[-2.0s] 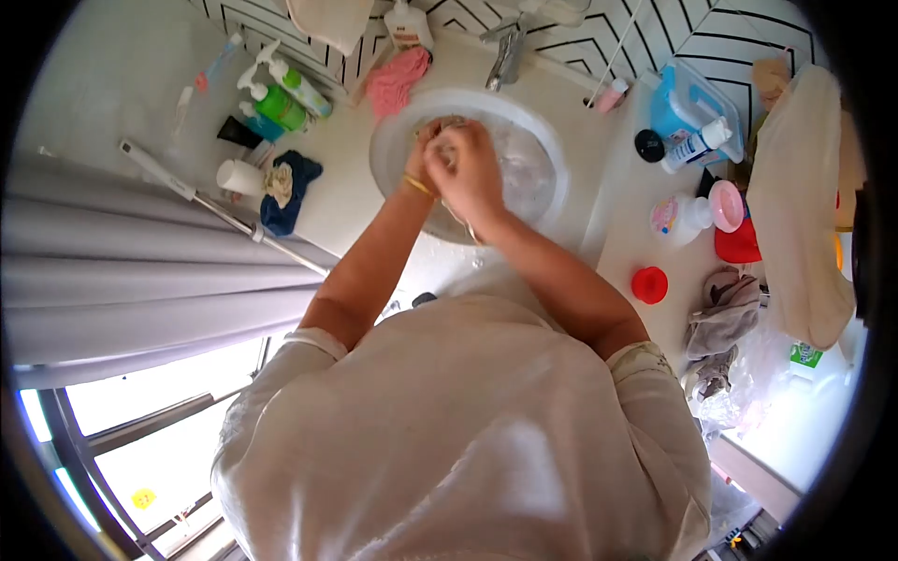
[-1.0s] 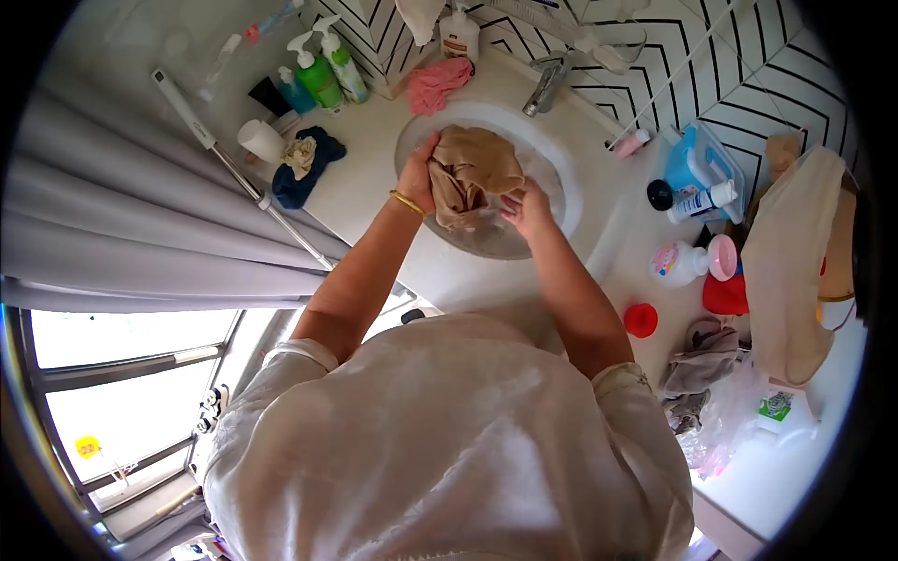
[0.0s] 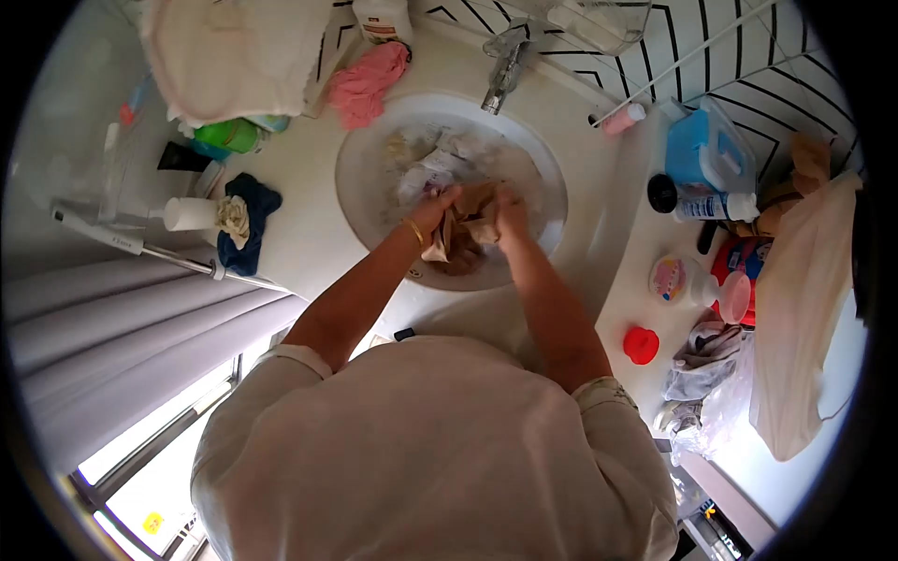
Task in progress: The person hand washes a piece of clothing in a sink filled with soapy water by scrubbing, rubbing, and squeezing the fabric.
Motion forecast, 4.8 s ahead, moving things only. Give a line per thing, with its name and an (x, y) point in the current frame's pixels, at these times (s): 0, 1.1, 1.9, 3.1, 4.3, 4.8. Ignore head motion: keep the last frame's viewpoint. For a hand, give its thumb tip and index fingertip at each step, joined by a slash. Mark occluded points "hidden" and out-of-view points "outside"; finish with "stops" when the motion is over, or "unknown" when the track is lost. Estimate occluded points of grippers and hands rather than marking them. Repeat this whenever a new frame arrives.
tan bra: (463, 229) (448, 204) (426, 177) stops
left hand: (459, 188)/(461, 193) (448, 176)/(461, 178) (434, 174)/(478, 178) (432, 171)/(451, 177) stops
right hand: (493, 189)/(496, 193) (424, 192)/(437, 176) (459, 192)/(466, 169) (457, 195)/(459, 193) (461, 188)/(469, 184) (463, 168)/(466, 172)

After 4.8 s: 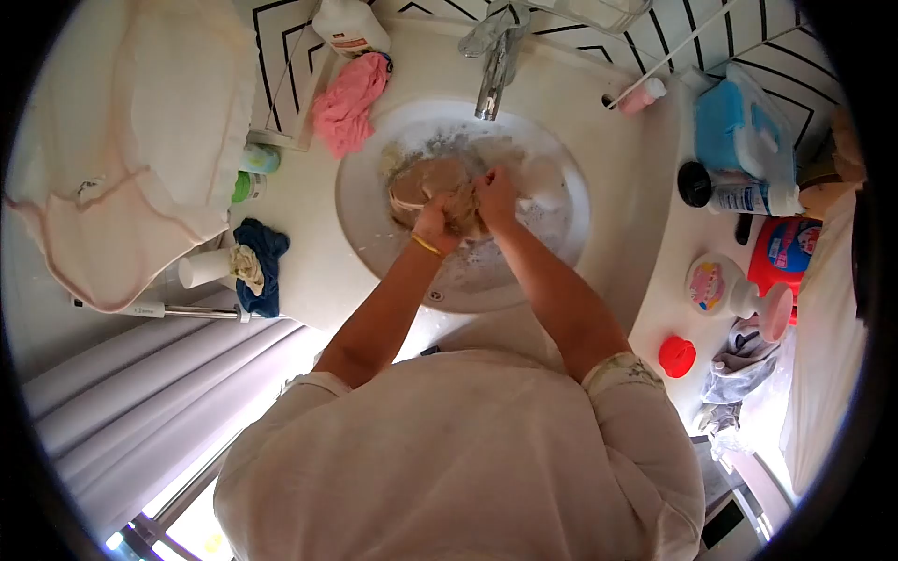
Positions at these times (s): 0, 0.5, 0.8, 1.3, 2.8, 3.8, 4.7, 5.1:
tan bra: (436, 192) (440, 189) (436, 193) (447, 202) (472, 235) (501, 237) (502, 239) (463, 236)
left hand: (440, 189)/(460, 187) (449, 185)/(462, 182) (446, 192)/(461, 193) (466, 209)/(466, 199) (445, 198)/(459, 192) (441, 207)/(448, 190) (441, 227)/(456, 196) (422, 216)/(426, 208)
right hand: (470, 179)/(475, 181) (475, 183)/(483, 178) (480, 200)/(485, 196) (480, 195)/(483, 188) (460, 176)/(468, 187) (430, 208)/(441, 204) (425, 236)/(436, 228) (491, 226)/(500, 200)

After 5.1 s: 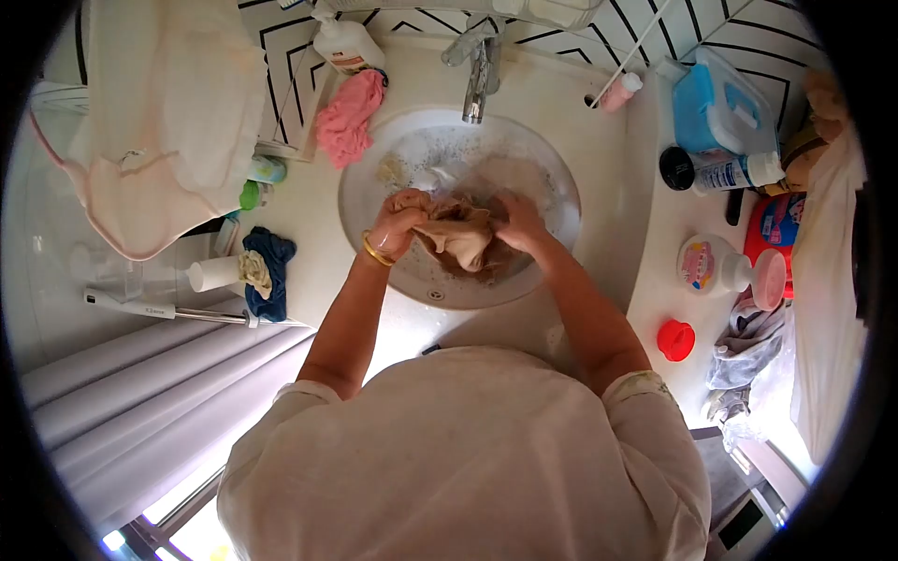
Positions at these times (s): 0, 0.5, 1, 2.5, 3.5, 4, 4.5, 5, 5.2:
tan bra: (459, 234) (406, 206) (447, 185) (435, 185) (416, 180) (415, 183) stops
left hand: (418, 214)/(421, 206) (336, 181)/(329, 173) (362, 181)/(357, 172) (430, 169)/(439, 162) (460, 186)/(456, 170) (435, 172)/(451, 168) (447, 174)/(456, 178) (441, 178)/(453, 171) (425, 189)/(437, 180)
right hand: (487, 226)/(494, 202) (508, 219)/(511, 207) (512, 146)/(507, 141) (451, 169)/(457, 164) (425, 188)/(431, 178) (428, 201)/(435, 187) (467, 195)/(470, 186) (449, 166)/(455, 166) (435, 196)/(438, 186)

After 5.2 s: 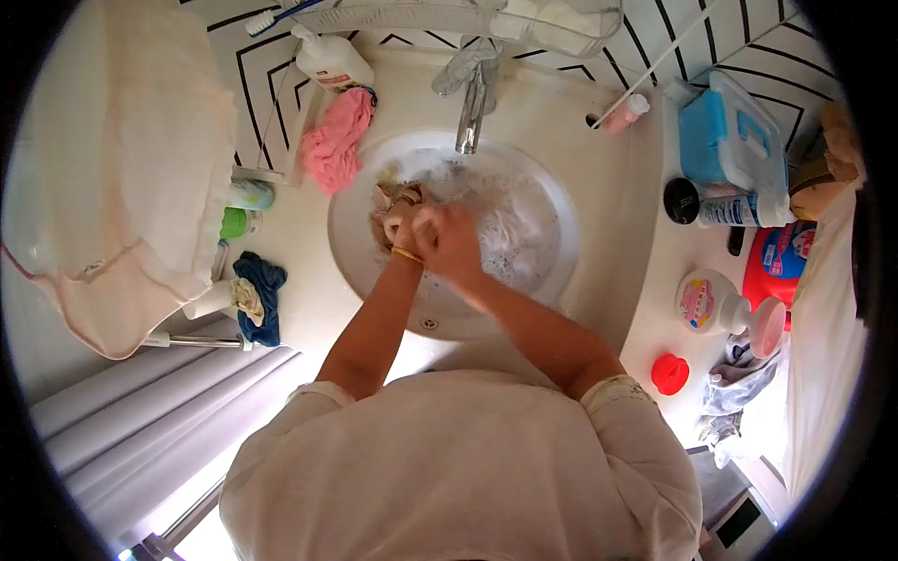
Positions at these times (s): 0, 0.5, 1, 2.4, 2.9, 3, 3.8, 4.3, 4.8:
tan bra: (401, 213) (408, 214) (404, 209) (403, 206) (417, 214) (421, 210) (421, 211) (427, 213) (405, 206)
left hand: (418, 211)/(430, 202) (438, 209)/(448, 207) (416, 193)/(437, 189) (418, 200)/(437, 197) (430, 207)/(444, 204) (432, 203)/(445, 201) (424, 203)/(442, 198) (438, 210)/(452, 202) (419, 213)/(435, 202)
right hand: (427, 229)/(430, 218) (459, 219)/(471, 205) (418, 225)/(429, 214) (424, 201)/(430, 196) (443, 193)/(449, 192) (463, 185)/(466, 188) (442, 193)/(448, 191) (471, 190)/(469, 197) (419, 234)/(428, 225)

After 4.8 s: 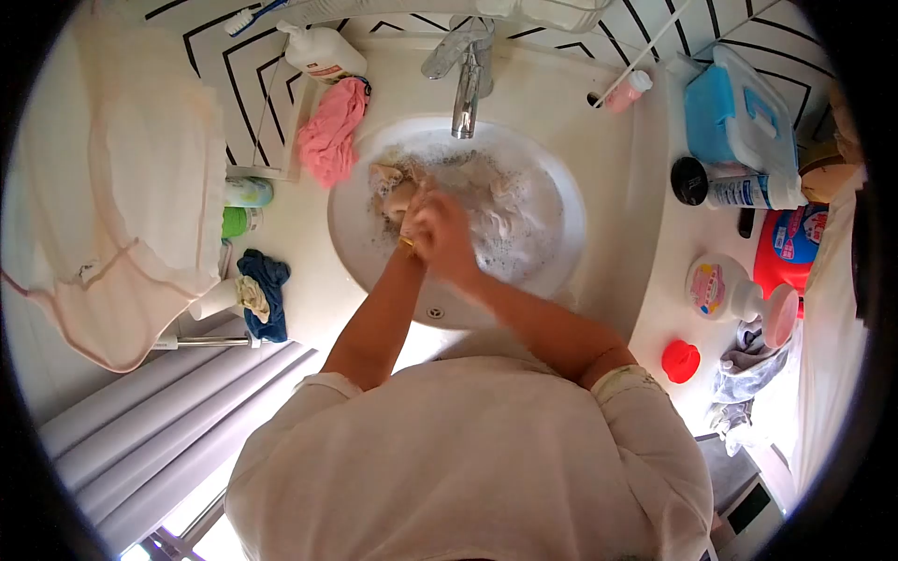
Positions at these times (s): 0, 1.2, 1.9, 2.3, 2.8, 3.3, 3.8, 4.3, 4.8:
tan bra: (404, 195) (408, 192) (417, 199) (419, 197) (415, 198) (435, 207) (449, 219) stops
left hand: (420, 200)/(435, 189) (419, 187)/(443, 181) (437, 199)/(452, 196) (431, 190)/(448, 190) (425, 196)/(441, 190) (411, 190)/(444, 181) (404, 192)/(448, 183) (413, 184)/(419, 177) (401, 187)/(429, 180)
right hand: (419, 223)/(428, 213) (434, 215)/(443, 206) (447, 206)/(456, 197) (451, 219)/(457, 211) (434, 202)/(441, 190) (449, 227)/(446, 200) (449, 226)/(452, 192) (475, 186)/(485, 178) (422, 228)/(422, 213)

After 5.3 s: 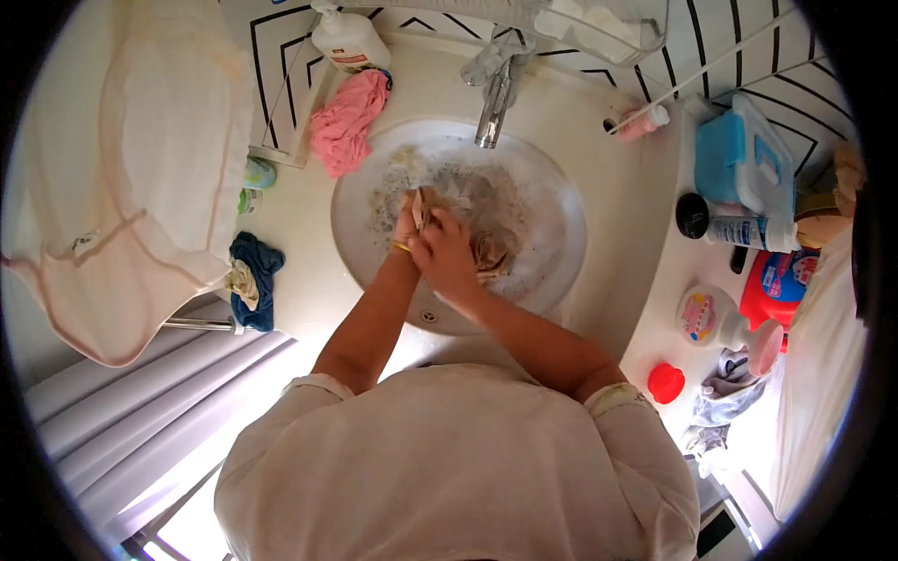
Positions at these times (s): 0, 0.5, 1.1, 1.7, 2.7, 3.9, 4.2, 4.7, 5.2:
tan bra: (471, 236) (453, 232) (465, 231) (465, 219) (484, 239) (480, 246) (452, 259) (432, 326) (392, 351)
left hand: (415, 196)/(438, 190) (425, 195)/(425, 200) (465, 227)/(466, 216) (431, 185)/(453, 182) (470, 223)/(475, 211) (467, 244)/(463, 226) (415, 235)/(418, 210) (361, 303)/(340, 281) (286, 293)/(272, 261)
right hand: (423, 236)/(431, 227) (461, 219)/(468, 207) (447, 196)/(453, 196) (479, 192)/(489, 189) (435, 235)/(446, 230) (440, 241)/(451, 238) (495, 210)/(501, 210) (530, 289)/(525, 264) (491, 381)/(505, 336)

